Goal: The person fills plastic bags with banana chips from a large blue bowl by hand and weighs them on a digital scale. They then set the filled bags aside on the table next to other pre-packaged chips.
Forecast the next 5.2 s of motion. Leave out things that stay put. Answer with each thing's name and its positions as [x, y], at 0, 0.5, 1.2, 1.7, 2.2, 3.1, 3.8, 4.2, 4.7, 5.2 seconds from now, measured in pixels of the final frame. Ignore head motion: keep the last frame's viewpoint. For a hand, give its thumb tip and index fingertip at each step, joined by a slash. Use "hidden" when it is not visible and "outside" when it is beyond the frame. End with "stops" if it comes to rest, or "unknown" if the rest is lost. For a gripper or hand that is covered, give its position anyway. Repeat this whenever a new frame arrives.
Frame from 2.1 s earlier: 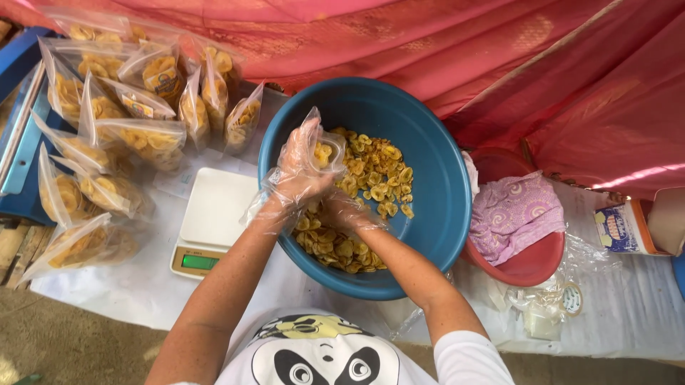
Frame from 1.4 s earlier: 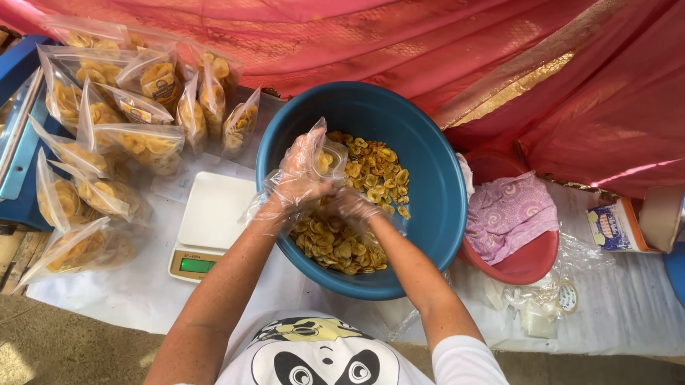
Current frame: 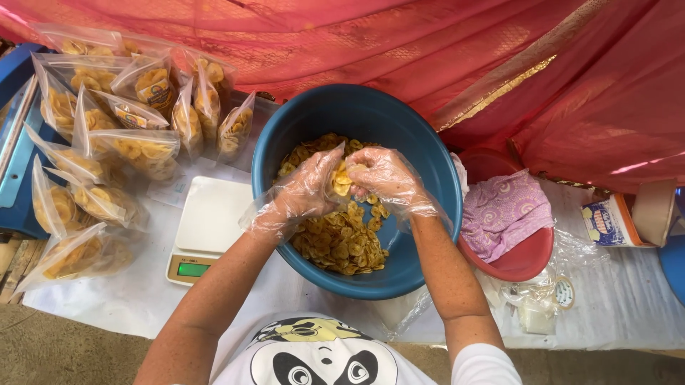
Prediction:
clear labeled zip bag of banana chips: [335, 185] [333, 183] [326, 178] [327, 176] [343, 176] [359, 160] [350, 160] [371, 152] [357, 153] [358, 149]
left hand: [342, 210]/[340, 147] [342, 208]/[338, 145] [342, 198]/[334, 139] [321, 181]/[312, 136] [321, 167]/[326, 164] [333, 151]/[338, 147] [335, 143]/[331, 139] [319, 143]/[310, 137] [307, 166]/[309, 163] [338, 191]/[320, 126]
right hand: [349, 172]/[346, 168] [347, 170]/[344, 161] [335, 170]/[324, 147] [353, 180]/[349, 174] [375, 177]/[369, 171] [383, 155]/[380, 154] [379, 153]/[380, 149] [412, 141]/[410, 139] [408, 151]/[405, 148] [388, 147]/[392, 146]

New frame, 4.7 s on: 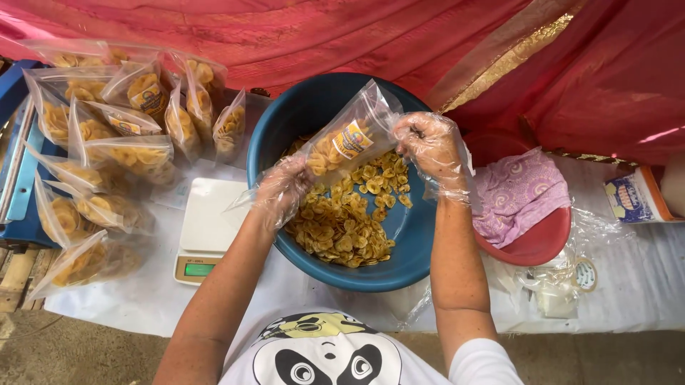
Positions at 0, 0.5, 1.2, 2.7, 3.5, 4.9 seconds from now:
clear labeled zip bag of banana chips: [349, 140] [343, 136] [276, 122] [335, 180] [331, 173] [319, 151]
left hand: [302, 157]/[304, 154] [331, 181]/[305, 115] [307, 144]/[278, 111] [326, 213]/[340, 175] [323, 208]/[338, 174] [324, 179]/[324, 143]
right hand: [400, 133]/[396, 131] [373, 131]/[377, 129] [291, 189]/[289, 175] [370, 166]/[362, 155] [360, 170]/[353, 150] [345, 170]/[343, 166]

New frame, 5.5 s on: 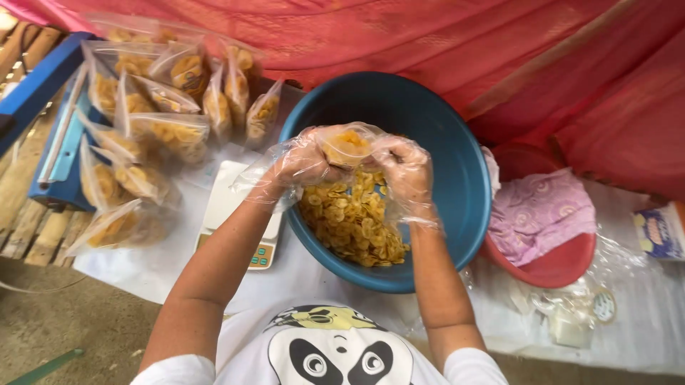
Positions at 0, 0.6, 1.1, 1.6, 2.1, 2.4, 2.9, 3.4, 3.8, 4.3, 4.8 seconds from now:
clear labeled zip bag of banana chips: [347, 149] [235, 156] [242, 177] [235, 187] stops
small pinch of banana chips: hidden hidden hidden hidden hidden hidden hidden [319, 163] [226, 177] hidden hidden
left hand: [349, 185]/[364, 144] [247, 193]/[250, 151] [245, 210]/[254, 158] [225, 213]/[210, 137] [227, 211]/[204, 136] [207, 229]/[181, 153] [197, 233]/[168, 166] [199, 228]/[171, 170] [209, 230]/[179, 171] [194, 226]/[168, 172] [192, 225]/[167, 172]
right hand: [373, 155]/[371, 151] [367, 188]/[361, 179] [366, 204]/[360, 196] [372, 202]/[367, 194] [351, 189]/[348, 184] [333, 157]/[331, 160] [324, 175]/[322, 173] [322, 163]/[317, 150] [234, 181]/[223, 169] [279, 161]/[272, 156] [304, 165]/[297, 157]

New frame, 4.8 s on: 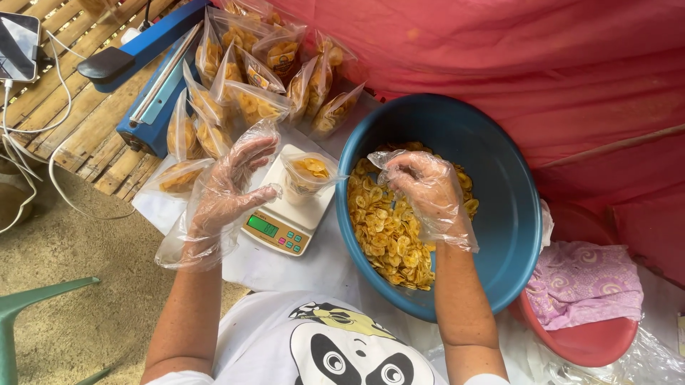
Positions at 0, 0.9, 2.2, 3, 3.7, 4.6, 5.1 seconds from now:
clear labeled zip bag of banana chips: [307, 174] [307, 174] [307, 174] [307, 174] [422, 148] [429, 188] [434, 190]
left hand: [277, 195]/[270, 142] [274, 197]/[269, 149] [266, 186]/[259, 144] [280, 182]/[278, 145] [407, 138]/[407, 134] [419, 168]/[425, 165] [422, 175]/[430, 169]
right hand: [390, 173]/[387, 164] [347, 192]/[350, 178] [374, 159]/[375, 157] [359, 189]/[357, 176] [452, 154]/[447, 152] [450, 193]/[448, 193] [460, 198]/[460, 192]

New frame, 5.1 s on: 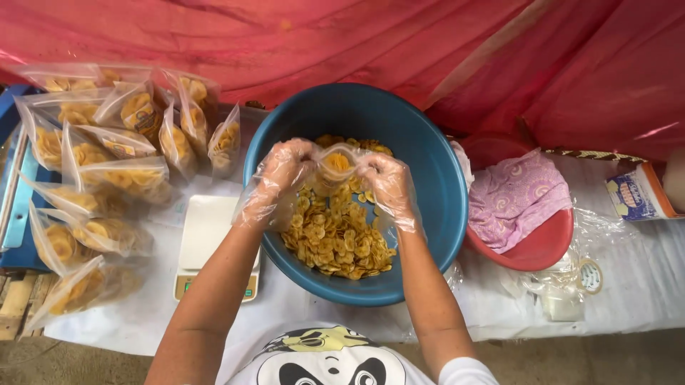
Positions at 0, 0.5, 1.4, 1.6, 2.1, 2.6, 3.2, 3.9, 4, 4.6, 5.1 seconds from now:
clear labeled zip bag of banana chips: [335, 170] [332, 176] [339, 186] [338, 165] [337, 176] [335, 182] [332, 191] [327, 204] [324, 204] [323, 198] [324, 199]
left hand: [313, 164]/[317, 155] [322, 179]/[321, 157] [330, 174]/[332, 170] [325, 156]/[329, 153] [315, 171]/[315, 167] [327, 163]/[331, 162] [325, 165]/[325, 170] [329, 182]/[329, 179] [328, 183]/[328, 179] [321, 195]/[327, 172] [326, 197]/[330, 185]
right hand: [358, 167]/[355, 162] [362, 163]/[358, 163] [378, 166]/[371, 169] [373, 154]/[367, 155] [361, 169]/[358, 167] [355, 180]/[364, 142] [351, 181]/[351, 182] [335, 178]/[334, 178] [327, 183]/[330, 184] [341, 192]/[340, 176] [342, 182]/[344, 181]

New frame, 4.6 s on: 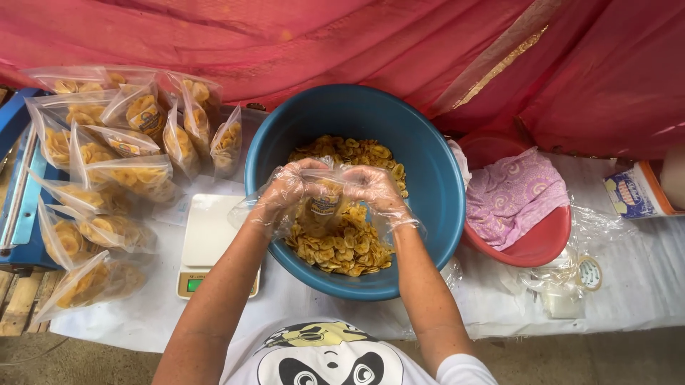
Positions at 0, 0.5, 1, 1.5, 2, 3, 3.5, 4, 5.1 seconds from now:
left hand: [323, 194]/[329, 173] [328, 196]/[332, 185] [326, 182]/[326, 178] [321, 179]/[324, 175] [324, 185]/[322, 182] [323, 189]/[324, 182] [324, 188]/[322, 183] [319, 184]/[318, 179] [312, 177]/[308, 175]

